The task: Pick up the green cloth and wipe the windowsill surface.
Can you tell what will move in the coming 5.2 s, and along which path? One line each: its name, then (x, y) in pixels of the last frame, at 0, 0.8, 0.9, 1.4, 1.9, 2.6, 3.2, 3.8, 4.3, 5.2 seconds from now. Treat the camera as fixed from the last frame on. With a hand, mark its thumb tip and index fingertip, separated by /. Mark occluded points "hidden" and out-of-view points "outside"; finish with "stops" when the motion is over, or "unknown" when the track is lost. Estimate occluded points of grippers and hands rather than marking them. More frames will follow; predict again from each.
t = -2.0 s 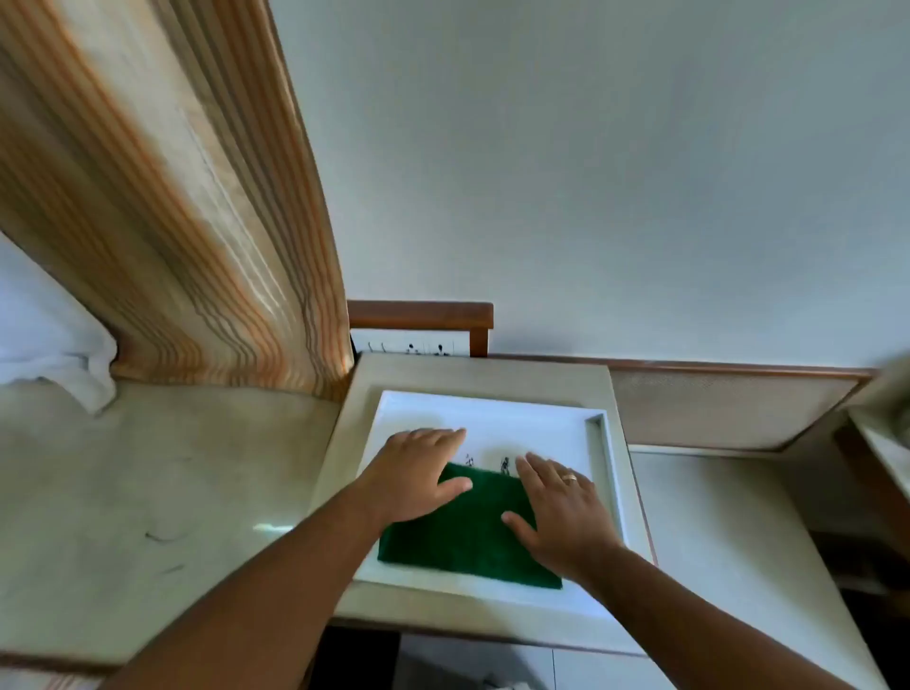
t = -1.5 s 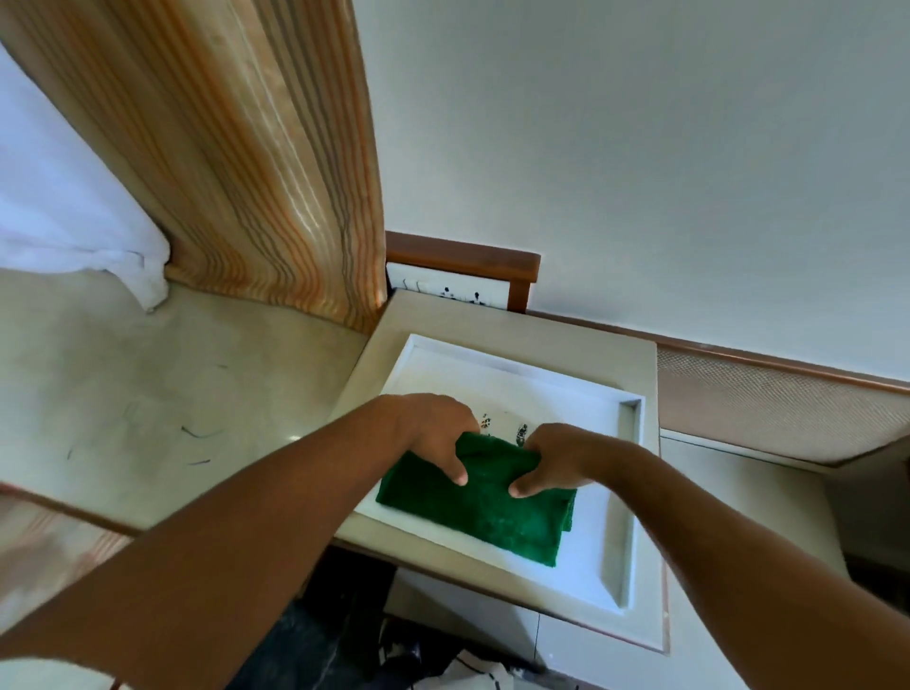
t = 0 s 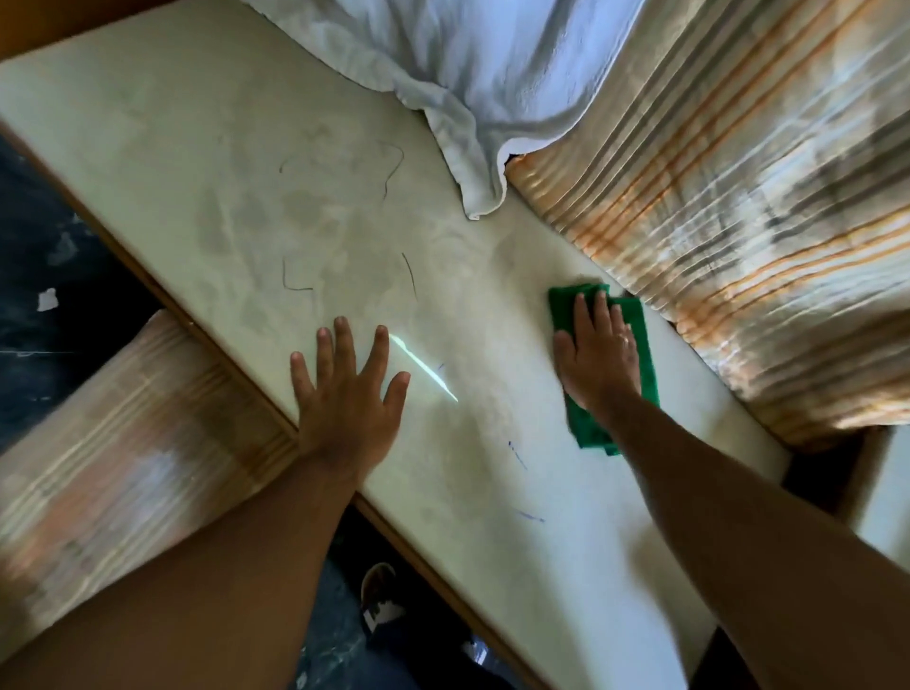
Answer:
green cloth: (604, 367) (528, 535) (527, 529) (428, 455) (405, 398) (376, 354) (396, 164) (342, 146) (364, 189) (385, 327)
left hand: (400, 375)/(376, 329) (396, 375)/(376, 330) (396, 374)/(375, 330) (311, 287)/(295, 243) (271, 238)/(255, 202) (272, 238)/(260, 202) (237, 193)/(221, 161) (178, 153)/(157, 126) (179, 155)/(159, 127) (187, 166)/(163, 136)
right hand: (559, 330)/(580, 300) (473, 558)/(453, 499) (480, 564)/(449, 509) (366, 457)/(367, 401) (357, 382)/(371, 335) (324, 355)/(328, 309) (347, 144)/(361, 112) (289, 124)/(297, 91) (332, 187)/(336, 152) (334, 306)/(353, 270)

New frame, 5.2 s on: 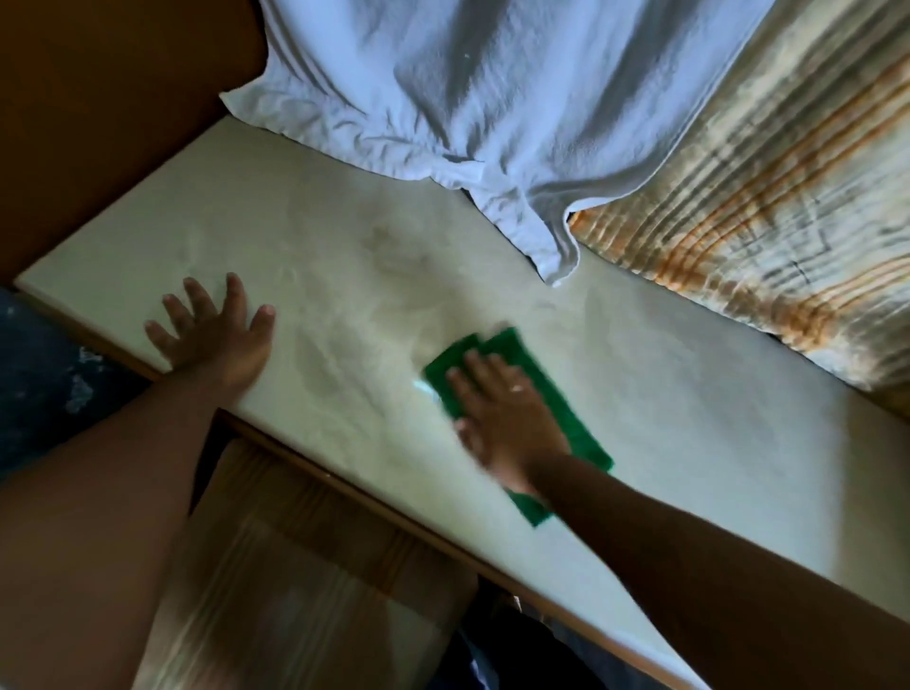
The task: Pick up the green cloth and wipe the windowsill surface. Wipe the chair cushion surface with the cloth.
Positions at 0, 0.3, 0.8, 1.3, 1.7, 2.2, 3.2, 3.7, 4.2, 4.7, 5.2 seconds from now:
green cloth: (518, 421) (504, 469) (500, 481) (332, 689) (272, 590) (275, 587) (279, 627) (302, 536) (388, 550) (289, 632) outside
left hand: (269, 311)/(230, 284) (448, 425)/(410, 393) (437, 455)/(413, 459) outside (152, 620)/(146, 608) (174, 623)/(145, 590) (173, 619)/(147, 586) (241, 512)/(224, 480) (240, 511)/(222, 481) (189, 574)/(154, 556) (142, 634)/(118, 612)
right hand: (463, 415)/(461, 369) (526, 503)/(508, 444) (539, 495)/(540, 474) (372, 659)/(368, 636) (291, 584)/(279, 539) (247, 619)/(226, 588) (270, 656)/(222, 651) (283, 539)/(259, 515) (360, 529)/(357, 510) (278, 644)/(257, 640) outside/(208, 676)

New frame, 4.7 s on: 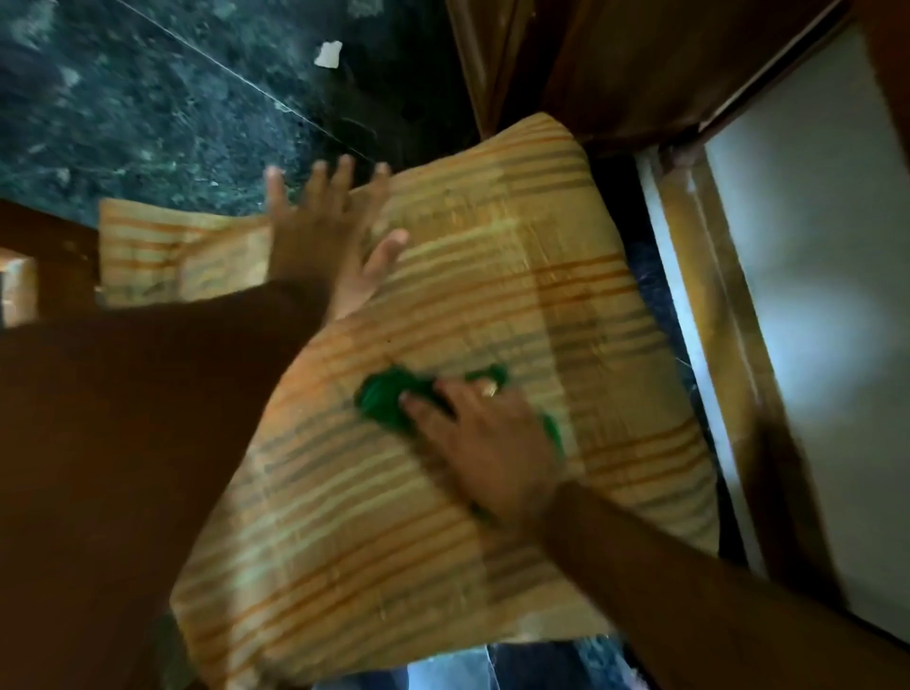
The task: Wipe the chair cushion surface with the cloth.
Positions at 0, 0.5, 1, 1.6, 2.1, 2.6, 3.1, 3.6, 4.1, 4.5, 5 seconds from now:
green cloth: (458, 424) (344, 426) (504, 255) (255, 520) (330, 455) (404, 391) (342, 575) (584, 320) (338, 545) (404, 638) hidden
left hand: (401, 231)/(378, 171) (304, 245)/(296, 197) (299, 239)/(294, 190) (294, 239)/(284, 187) unknown
right hand: (438, 423)/(413, 391) (307, 395)/(328, 367) (505, 194)/(511, 156) (254, 549)/(210, 526) unknown

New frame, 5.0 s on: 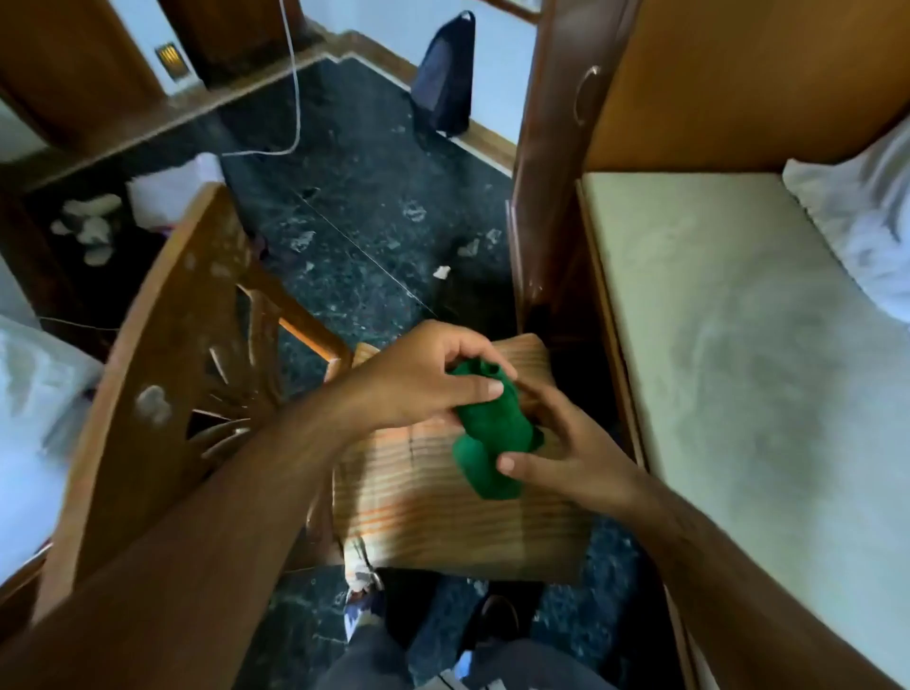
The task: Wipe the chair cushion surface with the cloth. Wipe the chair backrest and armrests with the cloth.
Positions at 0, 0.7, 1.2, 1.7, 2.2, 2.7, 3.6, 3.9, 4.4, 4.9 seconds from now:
green cloth: (492, 430) (208, 395) (95, 449) (71, 472) (87, 484) (103, 442) (107, 401) (141, 307) (151, 323) (142, 264)
left hand: (495, 387)/(512, 380) (68, 337)/(92, 316) (6, 514)/(35, 458) (216, 270)/(199, 229) (207, 264)/(207, 222) (207, 261)/(207, 219) (236, 201)/(259, 174) (234, 204)/(258, 176) (228, 199)/(260, 183) (180, 207)/(231, 195)
right hand: (494, 463)/(509, 383) (309, 345)/(290, 346) (157, 436)/(178, 415) (38, 488)/(137, 408) (120, 485)/(151, 418) (103, 430)/(152, 384) (79, 420)/(146, 345) (104, 322)/(162, 278) (125, 339)/(172, 294) (93, 264)/(224, 296)

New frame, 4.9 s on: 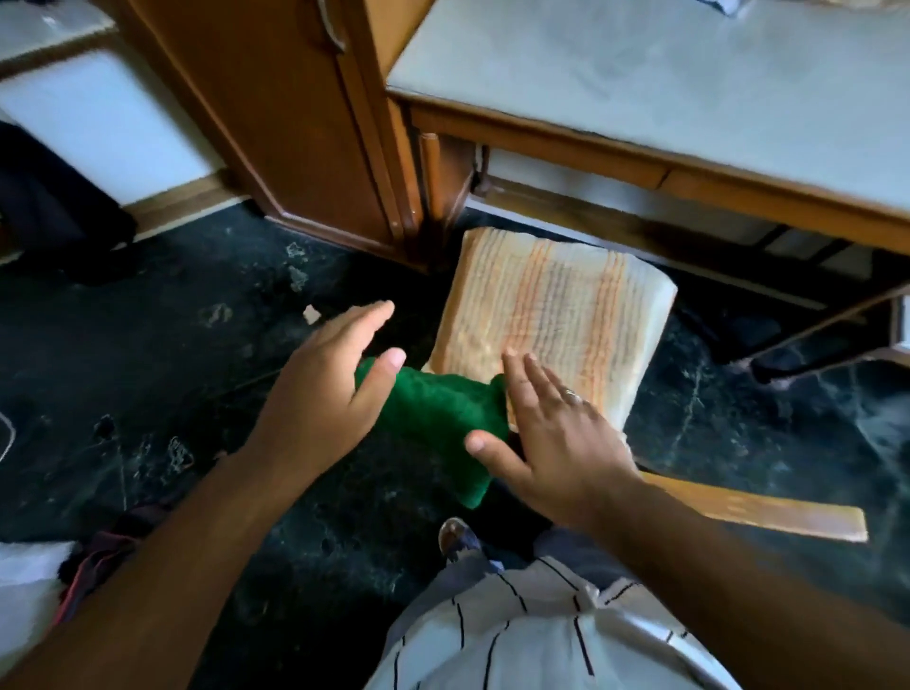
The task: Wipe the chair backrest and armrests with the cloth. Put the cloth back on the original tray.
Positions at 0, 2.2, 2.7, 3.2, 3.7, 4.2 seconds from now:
green cloth: (441, 418) (336, 386) (370, 393) (651, 338) outside outside
left hand: (395, 347)/(389, 299) (422, 388)/(425, 371) (422, 377)/(441, 386) (674, 193)/(607, 191) outside outside
right hand: (470, 436)/(509, 345) (449, 443)/(490, 378) (391, 411)/(440, 392) (738, 278)/(656, 293) outside outside

